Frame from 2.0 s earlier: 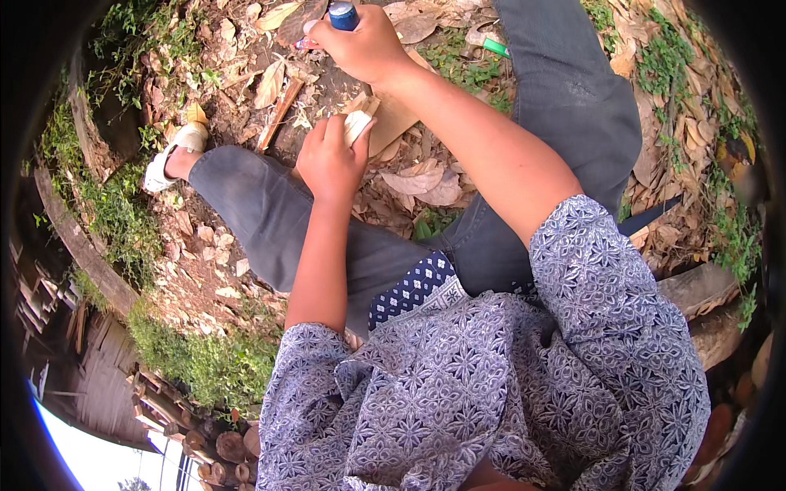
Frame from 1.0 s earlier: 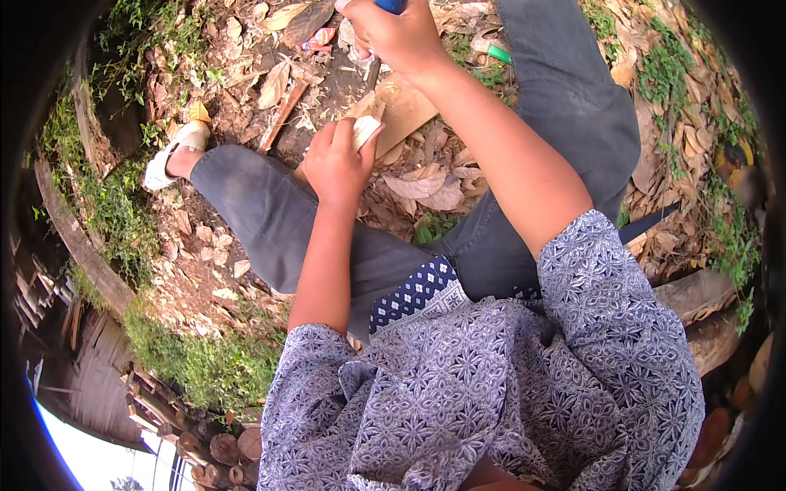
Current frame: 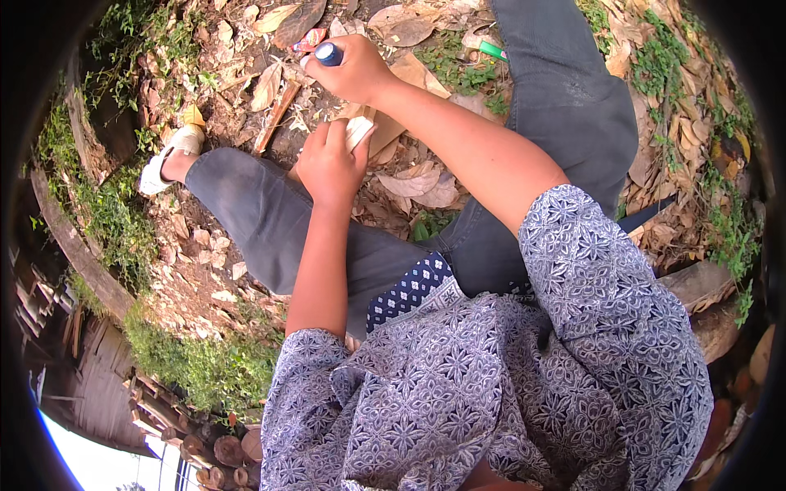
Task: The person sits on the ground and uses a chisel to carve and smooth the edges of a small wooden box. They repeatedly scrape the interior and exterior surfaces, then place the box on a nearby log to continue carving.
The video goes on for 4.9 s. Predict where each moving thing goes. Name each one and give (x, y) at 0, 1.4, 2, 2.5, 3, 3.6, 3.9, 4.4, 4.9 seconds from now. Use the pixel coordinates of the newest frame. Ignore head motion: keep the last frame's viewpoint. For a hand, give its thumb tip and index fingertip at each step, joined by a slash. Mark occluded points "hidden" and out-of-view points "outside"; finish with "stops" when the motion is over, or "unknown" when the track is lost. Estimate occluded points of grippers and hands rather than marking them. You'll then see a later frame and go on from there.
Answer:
small wooden box: (359, 125) (365, 129) (365, 132) (374, 127) (286, 126) (94, 88) (206, 105) (107, 171) hidden
blue-handled chisel: (340, 70) (366, 66) (375, 61) (384, 65) (412, 21) hidden outside (687, 397) outside
left hand: (369, 131)/(345, 128) (383, 143)/(364, 136) (385, 149)/(365, 142) (384, 155)/(372, 128) (296, 143)/(284, 133) (91, 109)/(86, 80) (178, 119)/(208, 81) (69, 196)/(102, 141) unknown
right hand: (306, 68)/(324, 71) (330, 49)/(347, 66) (340, 42)/(360, 59) (356, 61)/(368, 69) unknown

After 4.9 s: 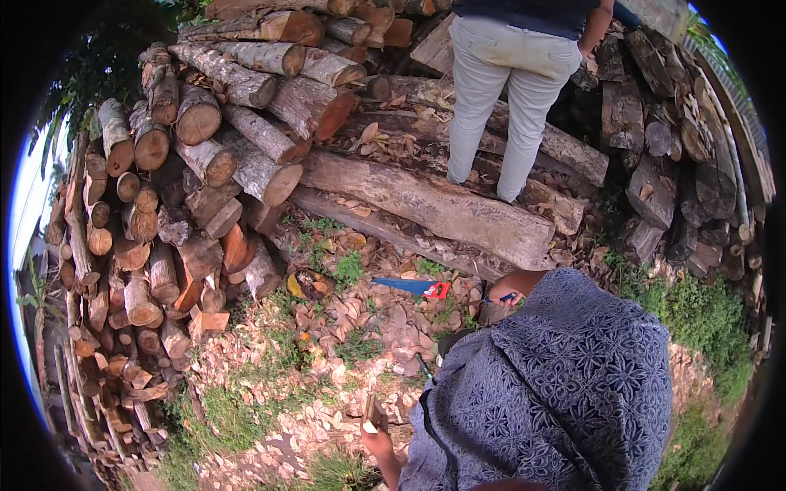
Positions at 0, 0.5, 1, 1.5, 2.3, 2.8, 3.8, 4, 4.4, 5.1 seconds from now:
small wooden box: (372, 415) (395, 436) (393, 443) (429, 429) (463, 427) (546, 386) (586, 359) (584, 354) (565, 334) (545, 316)
blue-handled chisel: (502, 298) (509, 342) (513, 390) (452, 410) (489, 409) (571, 374) (607, 345) (604, 340) (581, 317) (536, 129)
left hand: (379, 425)/(368, 417) (387, 447)/(384, 442) (401, 454)/(396, 446) (436, 449)/(430, 431) (456, 428)/(447, 411) (549, 384)/(537, 365) (589, 361)/(561, 347) (588, 352)/(560, 346) (579, 349)/(552, 327) (566, 319)/(533, 318)
right hand: (490, 298)/(491, 300) (539, 398)/(541, 406) (499, 390)/(504, 392) (435, 427)/(447, 414) (476, 426)/(477, 413) (563, 389)/(558, 375) (599, 355)/(599, 355) (596, 347)/(597, 349) (574, 326)/(571, 324) (534, 128)/(529, 129)

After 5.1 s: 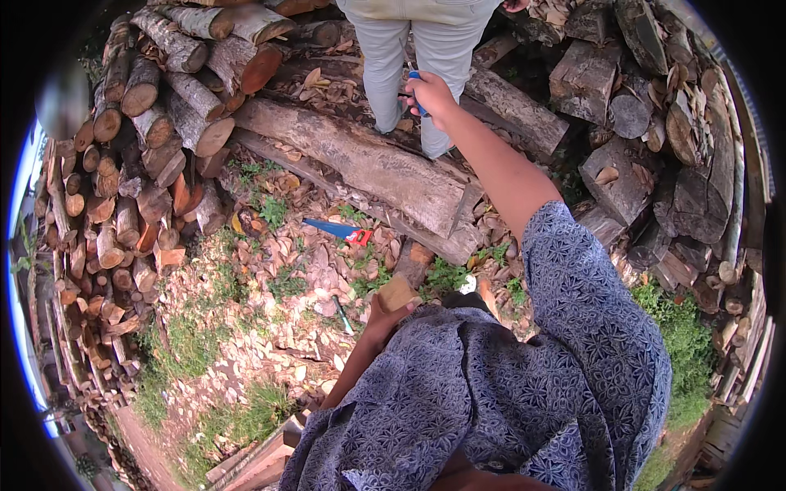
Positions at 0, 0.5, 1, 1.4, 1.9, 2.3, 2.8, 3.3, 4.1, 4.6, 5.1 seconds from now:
small wooden box: (397, 293) (425, 297) (429, 237) (428, 209) (416, 208) (417, 210) stops
blue-handled chisel: (415, 83) (443, 124) (501, 308) (462, 257) (429, 236) (431, 232) (435, 224) (435, 229) (441, 224) stops
left hand: (413, 305)/(391, 292) (447, 305)/(408, 296) (443, 257)/(422, 227) (429, 229)/(417, 193) (408, 225)/(409, 197) (409, 227)/(413, 201) (414, 225)/(416, 205) stops
right hand: (410, 83)/(406, 84) (441, 124)/(434, 122) (499, 313)/(498, 302) (459, 261)/(461, 250) (427, 238)/(431, 231) (429, 234)/(432, 228) (432, 223)/(436, 220) (433, 230)/(436, 225) (435, 225)/(439, 225) (441, 216)/(442, 213) (441, 217)/(443, 216)

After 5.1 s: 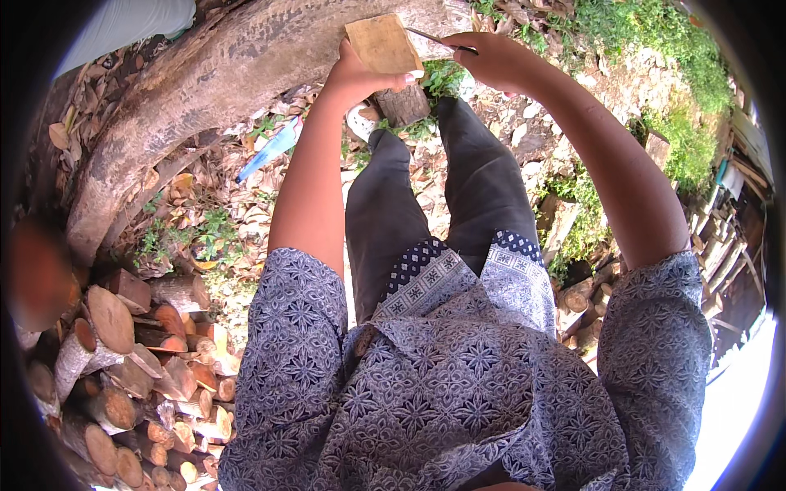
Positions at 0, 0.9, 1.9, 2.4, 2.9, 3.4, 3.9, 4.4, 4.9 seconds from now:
blue-handled chisel: (457, 47) (457, 47) (447, 40) (443, 39) (428, 24) (462, 47) (458, 41) (455, 46) (439, 22)
right hand: (457, 51)/(444, 40) (459, 51)/(445, 38) (444, 40)/(432, 30) (447, 43)/(430, 33) (434, 36)/(425, 29) (463, 53)/(448, 41) (458, 43)/(445, 34) (456, 52)/(441, 40) (434, 28)/(424, 21)

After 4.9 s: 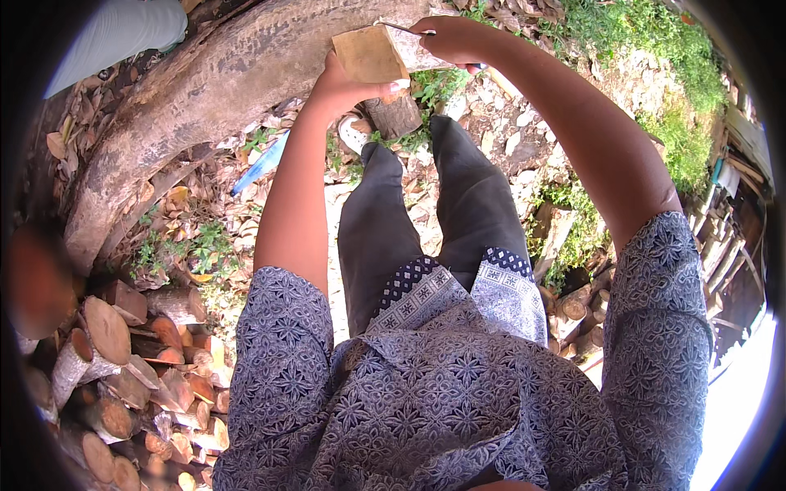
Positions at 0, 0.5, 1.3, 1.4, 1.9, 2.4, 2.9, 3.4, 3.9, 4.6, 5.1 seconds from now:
small wooden box: (370, 56) (365, 48) (380, 32) (374, 29) (378, 49) (395, 55) (392, 56) (393, 54) (393, 55) stops
blue-handled chisel: (427, 36) (467, 83) (530, 123) (542, 122) (534, 144) (513, 131) (463, 89) (453, 74) (463, 84) (467, 90) (461, 76)
left hand: (394, 89)/(352, 54) (383, 52)/(330, 47) (393, 26)/(324, 20) (390, 22)/(320, 21) (378, 53)/(363, 49) (404, 61)/(364, 46) (375, 53)/(356, 44) (382, 54)/(362, 44) (379, 57)/(360, 45) (367, 66)/(350, 55) (371, 66)/(353, 54)
right hand: (422, 42)/(414, 35) (464, 88)/(458, 71) (532, 128)/(520, 113) (545, 127)/(534, 112) (541, 149)/(522, 128) (518, 137)/(495, 111) (460, 83)/(433, 69) (443, 67)/(427, 67) (454, 75)/(433, 67) (455, 77)/(443, 80) (455, 70)/(438, 68)

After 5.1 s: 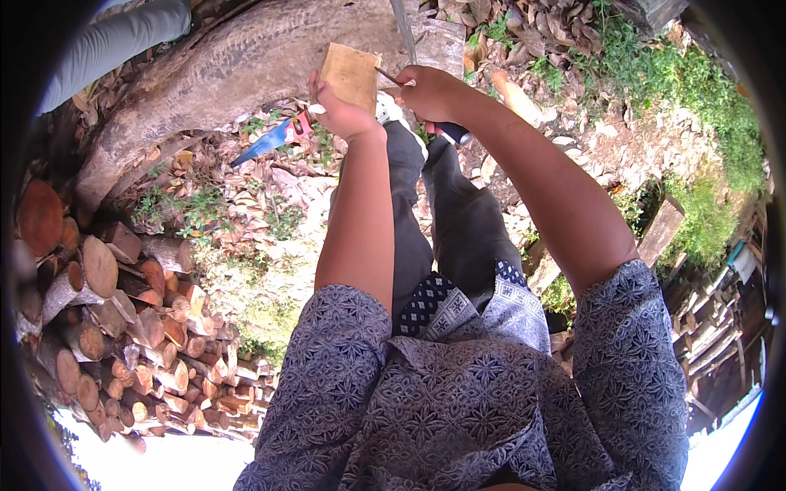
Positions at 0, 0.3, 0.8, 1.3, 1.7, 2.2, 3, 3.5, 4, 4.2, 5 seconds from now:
blue-handled chisel: (420, 101) (412, 96) (424, 104) (423, 93) (423, 95) (423, 100) (423, 97) (437, 93) (424, 81) stops
right hand: (409, 95)/(399, 89) (401, 86)/(394, 78) (391, 96)/(401, 87) (408, 93)/(403, 78) (413, 94)/(399, 87) (410, 97)/(401, 85) (409, 108)/(409, 82) (441, 99)/(438, 84) (431, 89)/(432, 78) stops

